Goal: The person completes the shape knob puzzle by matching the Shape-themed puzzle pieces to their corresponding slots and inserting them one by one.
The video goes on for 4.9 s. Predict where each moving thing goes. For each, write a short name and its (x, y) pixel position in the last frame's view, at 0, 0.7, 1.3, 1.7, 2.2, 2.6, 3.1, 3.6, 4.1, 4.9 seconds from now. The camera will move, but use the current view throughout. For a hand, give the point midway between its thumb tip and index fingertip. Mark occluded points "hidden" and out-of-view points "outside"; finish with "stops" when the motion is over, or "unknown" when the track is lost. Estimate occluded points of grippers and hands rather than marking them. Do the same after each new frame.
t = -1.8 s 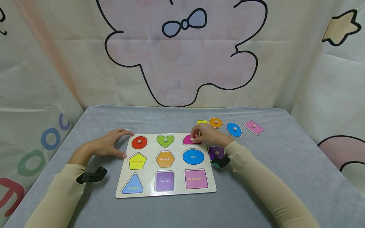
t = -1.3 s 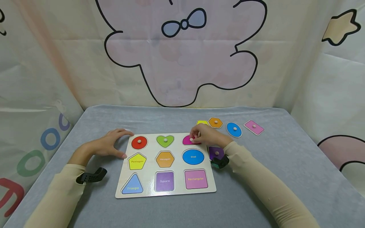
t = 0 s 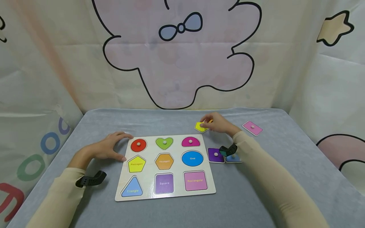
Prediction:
yellow pentagon puzzle piece: (201, 127) (201, 127) (201, 127) (201, 127) (200, 126) (199, 126) (196, 126) (193, 129) (188, 132) (181, 137)
right hand: (203, 125) (204, 126) (204, 127) (204, 126) (203, 125) (202, 125) (199, 126) (196, 129) (191, 132) (183, 138)

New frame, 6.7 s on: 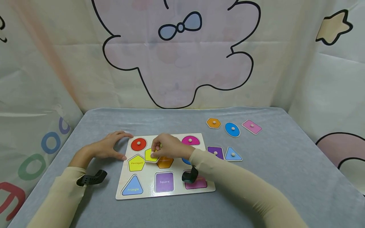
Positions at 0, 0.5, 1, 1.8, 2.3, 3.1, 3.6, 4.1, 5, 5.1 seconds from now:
yellow pentagon puzzle piece: (152, 155) (143, 158) (137, 162) stops
right hand: (154, 156) (145, 159) (139, 162) (137, 164) (137, 164) (136, 161) (146, 150) (159, 138) (191, 117) (196, 115)

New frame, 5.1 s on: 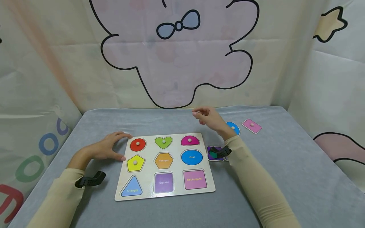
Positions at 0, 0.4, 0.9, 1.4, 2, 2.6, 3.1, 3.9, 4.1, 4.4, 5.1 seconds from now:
orange hexagon puzzle piece: (213, 121) (213, 121) (213, 121) (214, 123) (213, 122) (212, 121) (205, 122) (188, 131) (183, 134) (175, 138) (164, 151)
right hand: (195, 114) (209, 113) (215, 117) (215, 120) (216, 122) (216, 121) (210, 122) (192, 133) (186, 136) (179, 139) (167, 152)

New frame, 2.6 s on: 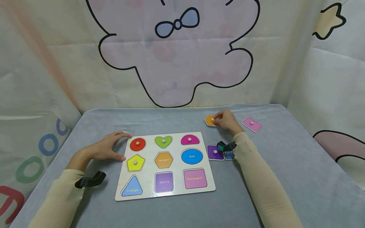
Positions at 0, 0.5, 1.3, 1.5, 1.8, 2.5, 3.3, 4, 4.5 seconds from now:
orange hexagon puzzle piece: (212, 120) (205, 122) (188, 132) (183, 135) (175, 139) (164, 151) (162, 159) stops
right hand: (216, 121) (209, 122) (191, 133) (186, 136) (179, 140) (167, 152) (164, 160) stops

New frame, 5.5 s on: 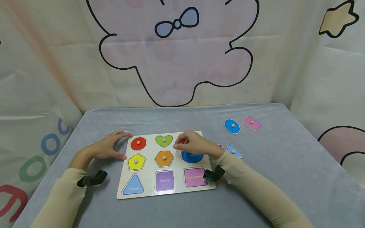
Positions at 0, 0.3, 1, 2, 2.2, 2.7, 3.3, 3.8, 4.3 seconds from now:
right hand: (176, 148) (183, 146) (206, 135) (228, 123) (231, 123) (235, 125) stops

